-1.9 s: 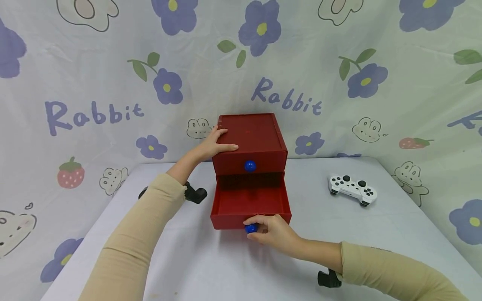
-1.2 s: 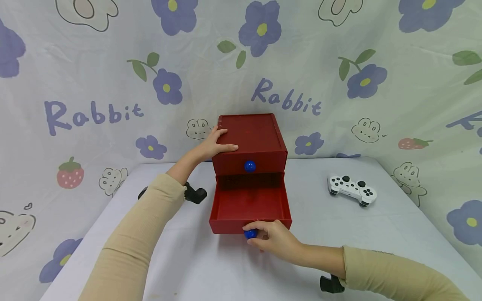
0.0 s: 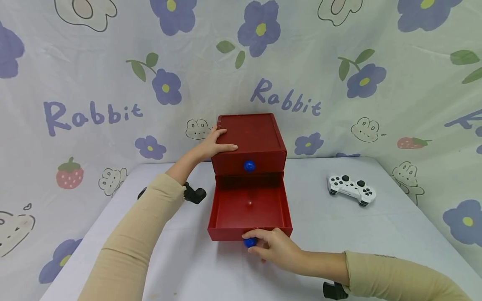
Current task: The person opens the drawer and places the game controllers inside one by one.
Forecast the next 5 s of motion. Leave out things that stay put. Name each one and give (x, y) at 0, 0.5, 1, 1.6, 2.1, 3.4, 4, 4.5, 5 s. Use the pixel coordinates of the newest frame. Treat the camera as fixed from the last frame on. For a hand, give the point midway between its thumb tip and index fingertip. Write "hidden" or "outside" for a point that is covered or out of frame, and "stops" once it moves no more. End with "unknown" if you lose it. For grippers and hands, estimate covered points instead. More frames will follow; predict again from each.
right hand: (237, 249) (240, 247) (265, 213) (297, 172) (322, 146) (338, 159) (340, 178) (344, 185) (345, 187)

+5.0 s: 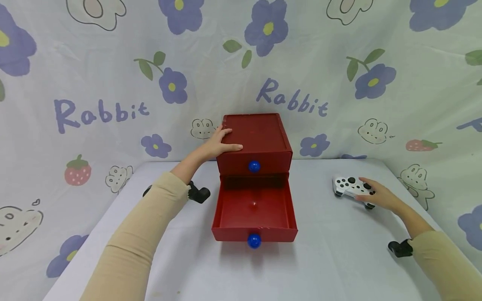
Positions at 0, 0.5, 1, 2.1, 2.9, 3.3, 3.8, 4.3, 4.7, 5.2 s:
white game controller: (356, 190) (356, 189) (356, 189) (351, 189) (347, 165) (344, 157) (330, 156) (319, 156) (302, 160) (279, 173)
right hand: (351, 188) (352, 187) (351, 190) (346, 191) (342, 167) (339, 159) (325, 158) (315, 157) (300, 161) (279, 174)

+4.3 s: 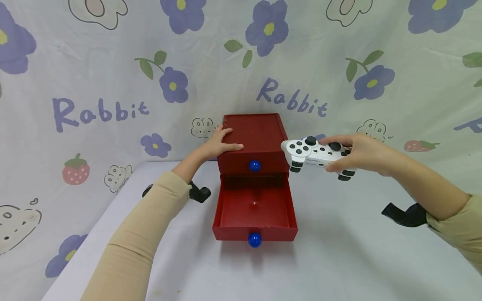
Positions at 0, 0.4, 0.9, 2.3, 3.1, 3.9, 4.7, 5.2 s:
white game controller: (320, 156) (304, 159) (280, 172) (269, 200) (262, 203) (257, 205) (259, 199) (261, 198)
right hand: (315, 157) (301, 161) (280, 174) (258, 200) (251, 204) (246, 207) (247, 204) (250, 204)

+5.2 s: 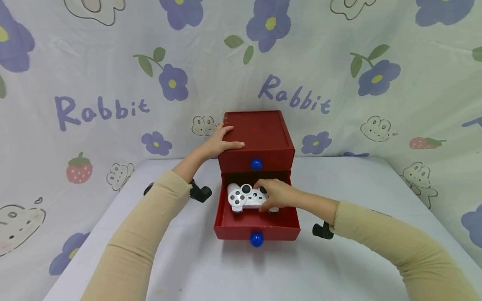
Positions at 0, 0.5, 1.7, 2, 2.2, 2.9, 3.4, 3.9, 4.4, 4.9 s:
red drawer with blue knob: (257, 220) (257, 220) (257, 220) (257, 220) (257, 220) (256, 219) (257, 217) (258, 210) (257, 203) (257, 194)
right hand: (248, 202) (254, 187) (260, 255) (250, 252) (246, 250) (242, 244) (245, 240) (247, 229) (245, 219) (245, 205)

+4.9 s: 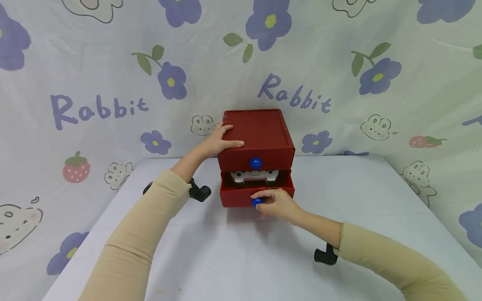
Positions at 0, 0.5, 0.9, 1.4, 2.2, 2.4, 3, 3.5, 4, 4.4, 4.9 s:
red drawer with blue knob: (257, 194) (256, 191) (256, 188) (257, 186) (256, 183) stops
right hand: (245, 205) (245, 199) (246, 196) (246, 193) (244, 188) (244, 187) (245, 186) (246, 185) (247, 184) (255, 175) (264, 136)

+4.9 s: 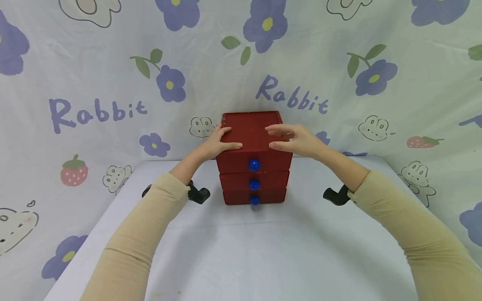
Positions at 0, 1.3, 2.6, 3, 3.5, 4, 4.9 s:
left hand: (226, 135) (217, 135) (238, 205) (245, 203) (249, 201) stops

